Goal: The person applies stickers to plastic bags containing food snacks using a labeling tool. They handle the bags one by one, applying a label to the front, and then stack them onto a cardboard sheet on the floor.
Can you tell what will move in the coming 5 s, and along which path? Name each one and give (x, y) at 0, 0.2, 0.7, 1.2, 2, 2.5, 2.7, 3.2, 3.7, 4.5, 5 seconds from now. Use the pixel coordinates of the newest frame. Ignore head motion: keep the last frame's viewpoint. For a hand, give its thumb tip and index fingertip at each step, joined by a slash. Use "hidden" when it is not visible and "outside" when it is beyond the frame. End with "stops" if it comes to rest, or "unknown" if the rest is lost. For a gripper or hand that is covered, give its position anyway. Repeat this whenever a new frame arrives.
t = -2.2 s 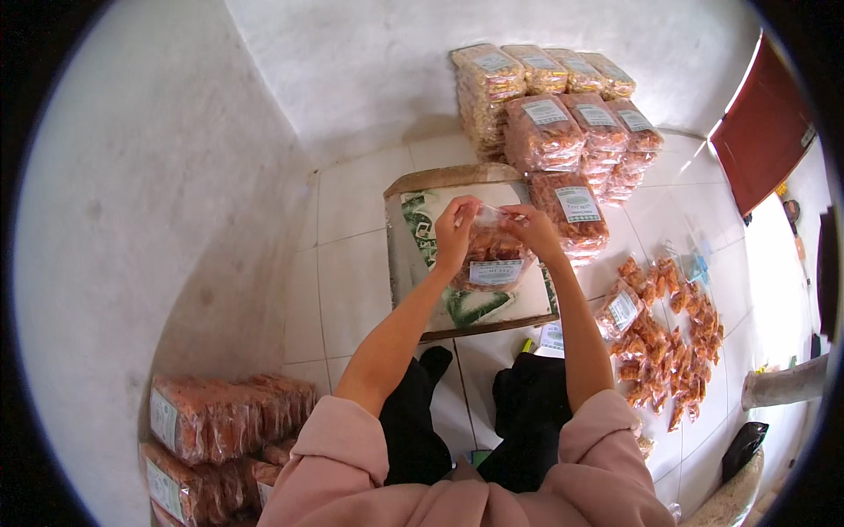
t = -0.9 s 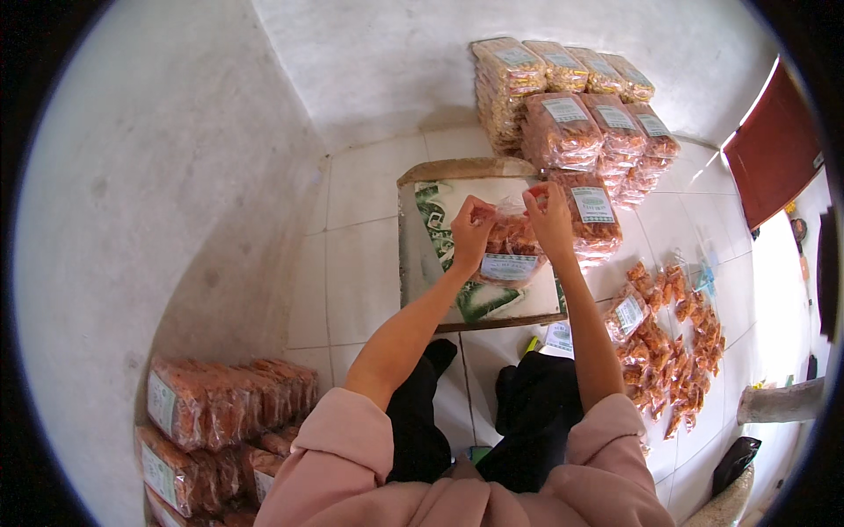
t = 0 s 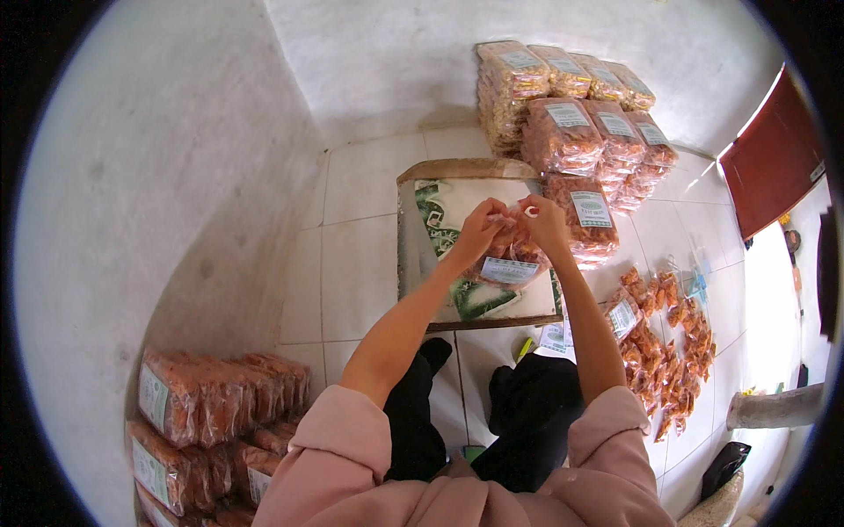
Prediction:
left hand: (503, 217)/(503, 212) (504, 222)/(501, 219) (508, 214)/(503, 211) (503, 214)/(498, 209) (505, 216)/(503, 207) (505, 220)/(506, 215) (506, 222)/(505, 218) (512, 221)/(509, 216) (505, 220)/(506, 213) (497, 230)/(498, 222) (495, 233)/(498, 226)
right hand: (514, 212)/(524, 209) (513, 212)/(523, 209) (523, 215)/(530, 208) (518, 221)/(522, 211) (518, 213)/(518, 206) (515, 223)/(520, 213) (513, 223)/(516, 215) (545, 201)/(538, 198) (522, 223)/(518, 214) (515, 222)/(513, 213) (505, 231)/(502, 222)

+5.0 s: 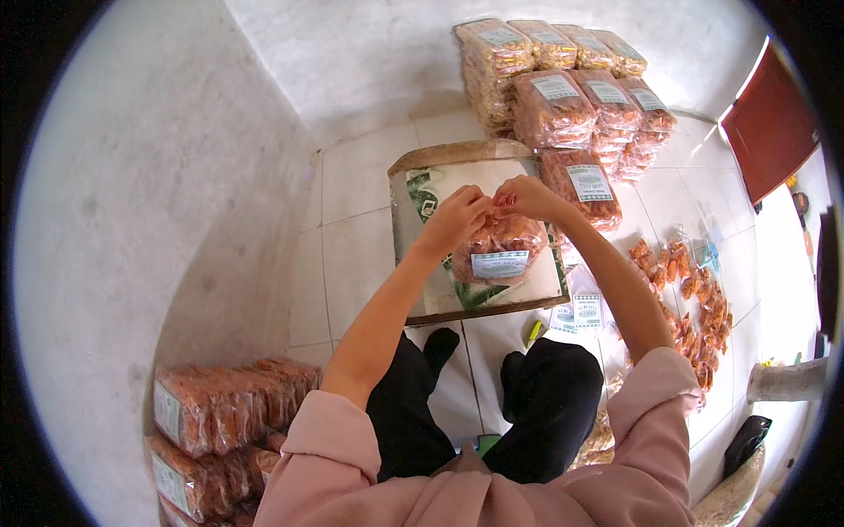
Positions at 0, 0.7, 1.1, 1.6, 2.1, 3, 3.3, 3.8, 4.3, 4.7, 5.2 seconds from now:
large labeled bag of orange snacks: (500, 250) (500, 255) (496, 252) (495, 258) (533, 251) (484, 253) (489, 255) (489, 252) (491, 252) (494, 256) (495, 258)
lime green stapler: (534, 332) (534, 332) (534, 332) (534, 332) (534, 332) (534, 332) (534, 332) (534, 332) (550, 339) (523, 333) (519, 322)
left hand: (486, 218)/(487, 210) (490, 224)/(481, 217) (482, 220)/(473, 216) (480, 212)/(463, 199) (521, 305)/(513, 309) (497, 298)/(496, 299) (498, 296)/(498, 302) (505, 300)/(502, 302) (506, 301)/(502, 301) (509, 305)/(507, 308) (511, 305)/(507, 311)
right hand: (496, 214)/(494, 206) (496, 223)/(496, 213) (494, 211)/(494, 209) (496, 213)/(495, 211) (582, 254)/(581, 259) (513, 292)/(513, 298) (518, 295)/(515, 301) (560, 329)/(556, 337) (539, 335)/(554, 339) (524, 315)/(516, 319) (521, 303)/(515, 308)

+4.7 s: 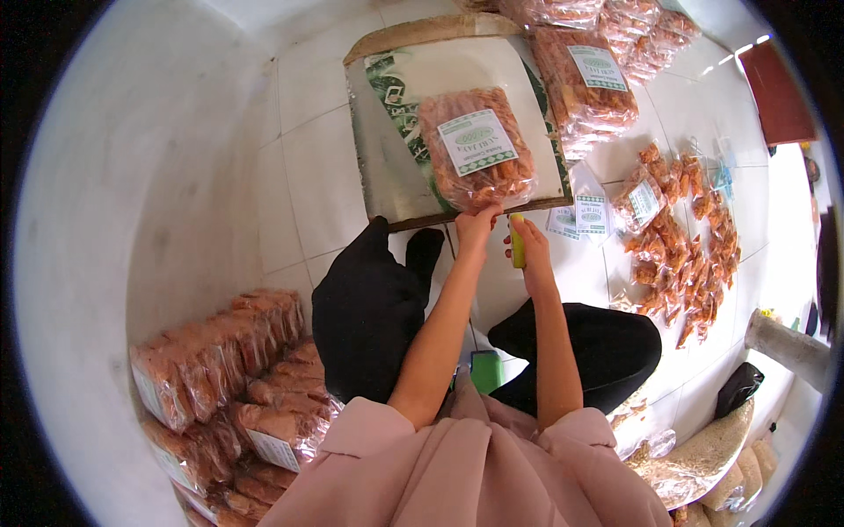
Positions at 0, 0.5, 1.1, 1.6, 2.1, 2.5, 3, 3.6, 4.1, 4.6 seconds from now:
lime green stapler: (517, 242) (513, 229) (516, 229) (516, 226) (510, 226) (518, 234) (600, 256) (576, 212) (568, 217) (564, 185)
left hand: (499, 205)/(496, 209) (501, 206)/(497, 212) (504, 206)/(503, 205) (503, 207)/(504, 209) (499, 203)/(498, 204) (487, 203)/(484, 203) (605, 254)/(604, 222) (582, 213)/(572, 195) (564, 221)/(561, 205) (553, 185)/(551, 167)
right hand: (518, 218)/(508, 222) (514, 204)/(506, 209) (514, 203)/(510, 207) (523, 201)/(509, 205) (511, 204)/(506, 207) (510, 228)/(526, 210) (604, 254)/(617, 232) (583, 211)/(585, 197) (574, 217)/(575, 208) (597, 192)/(599, 182)

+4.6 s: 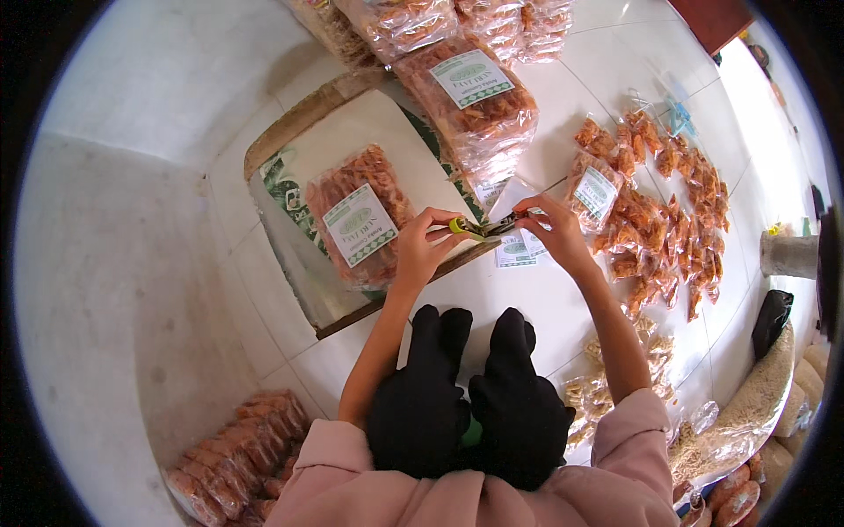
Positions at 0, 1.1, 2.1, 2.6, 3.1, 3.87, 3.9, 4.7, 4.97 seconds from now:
lime green stapler: (480, 231) (467, 233) stops
small labeled bag of orange snacks: (593, 192) (593, 192) (593, 192) (593, 192) (573, 192) (567, 227) stops
flat stack of empty clear bags with label: (522, 215) (522, 215) (533, 232) (551, 276) stops
small box of staples: hidden hidden hidden hidden (586, 157) (575, 159) (576, 160) (632, 160) (598, 187)
left hand: (466, 236)/(458, 217) (475, 234)/(477, 214) (524, 250)/(497, 220) (564, 225)/(548, 195) (557, 196)/(552, 199) (573, 157)/(564, 152) (575, 161)/(567, 157) (626, 165)/(637, 146) (584, 190)/(600, 165)
right hand: (520, 223)/(519, 209) (553, 258)/(554, 243) (536, 249)/(549, 217) (596, 222)/(618, 214) (577, 213)/(589, 210) (572, 167)/(579, 160) (571, 168)/(578, 161) (651, 154)/(651, 152) (629, 192)/(632, 188)

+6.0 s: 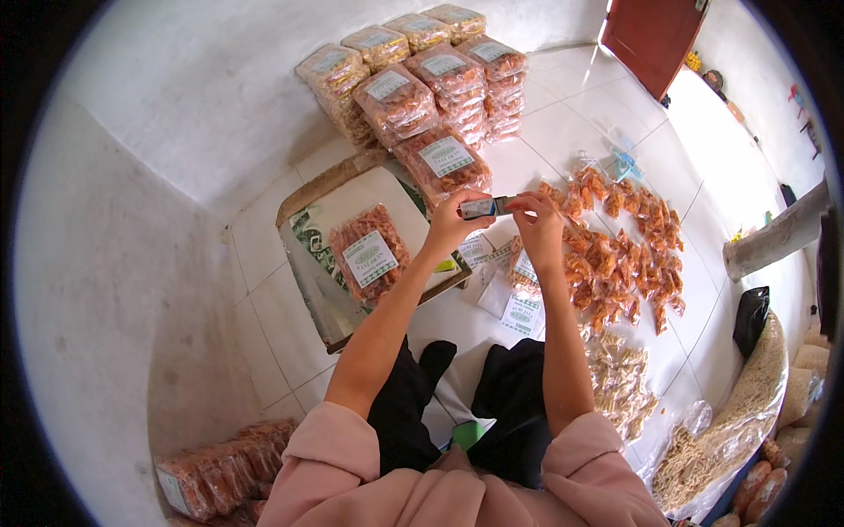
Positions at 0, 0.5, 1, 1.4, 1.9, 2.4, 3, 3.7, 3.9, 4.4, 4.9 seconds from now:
lime green stapler: (446, 265) (446, 265) (446, 265) (446, 265) (446, 265) (446, 265) (446, 265) (446, 265) (442, 250) (432, 206) (390, 200)
small box of staples: (481, 208) (482, 211) (483, 214) (484, 213) (513, 215) (511, 221) (505, 258) (500, 254) (485, 261) (485, 261) hidden
strip of metal staples: hidden hidden hidden hidden (548, 206) (543, 235) (538, 258) (511, 248) (502, 245) (496, 185) (444, 205)
left hand: (494, 222)/(487, 202) (493, 222)/(487, 203) (494, 226)/(488, 207) (495, 225)/(485, 206) (525, 228)/(516, 209) (527, 232)/(521, 213) (510, 268)/(500, 256) (502, 249)/(497, 242) (469, 263)/(463, 243) (434, 215)/(422, 201) (380, 190)/(397, 180)
right hand: (518, 208)/(512, 203) (504, 214)/(508, 208) (505, 216)/(509, 212) (519, 210)/(515, 211) (553, 208)/(549, 199) (535, 220)/(533, 215) (536, 263)/(534, 258) (519, 243)/(513, 241) (506, 238)/(503, 235) (499, 187)/(497, 185) (454, 204)/(451, 196)

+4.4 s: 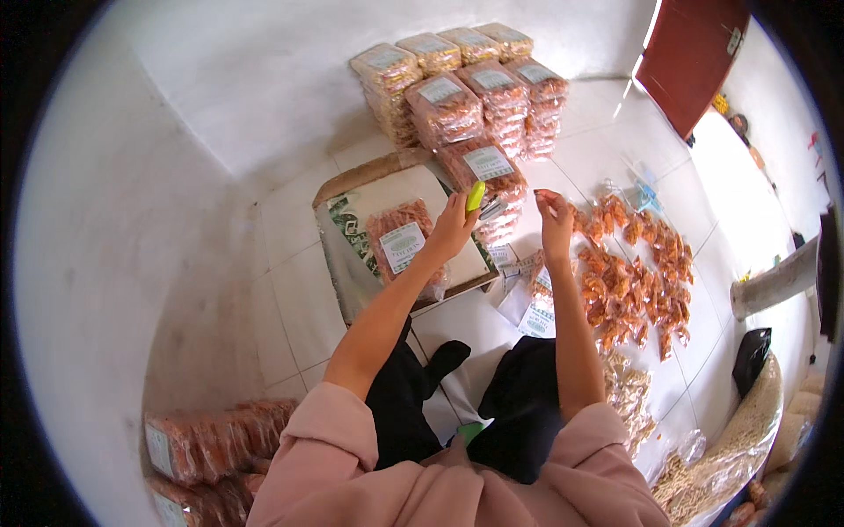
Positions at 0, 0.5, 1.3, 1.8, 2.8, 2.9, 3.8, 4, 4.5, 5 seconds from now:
lime green stapler: (479, 203) (450, 186) (406, 196) (426, 184) (419, 181) (417, 181) (413, 182) (405, 185) (399, 186) (419, 189)
strip of metal staples: (538, 194) (497, 199) (448, 214) (469, 212) (455, 219) (454, 219) (455, 218) (447, 219) hidden hidden
left hand: (479, 212)/(469, 198) (441, 177)/(456, 172) (368, 181)/(392, 170) (396, 160)/(432, 153) (392, 169)/(428, 159) (392, 169)/(428, 159) (385, 173)/(417, 162) (374, 173)/(405, 163) (358, 175)/(386, 163) (376, 171)/(406, 160)
right hand: (540, 195)/(538, 193) (506, 199)/(504, 192) (463, 223)/(462, 215) (472, 218)/(474, 204) (461, 227)/(466, 214) (460, 226)/(466, 214) (459, 229)/(466, 217) (459, 228)/(459, 216) (452, 229)/(461, 202) (459, 227)/(467, 213)

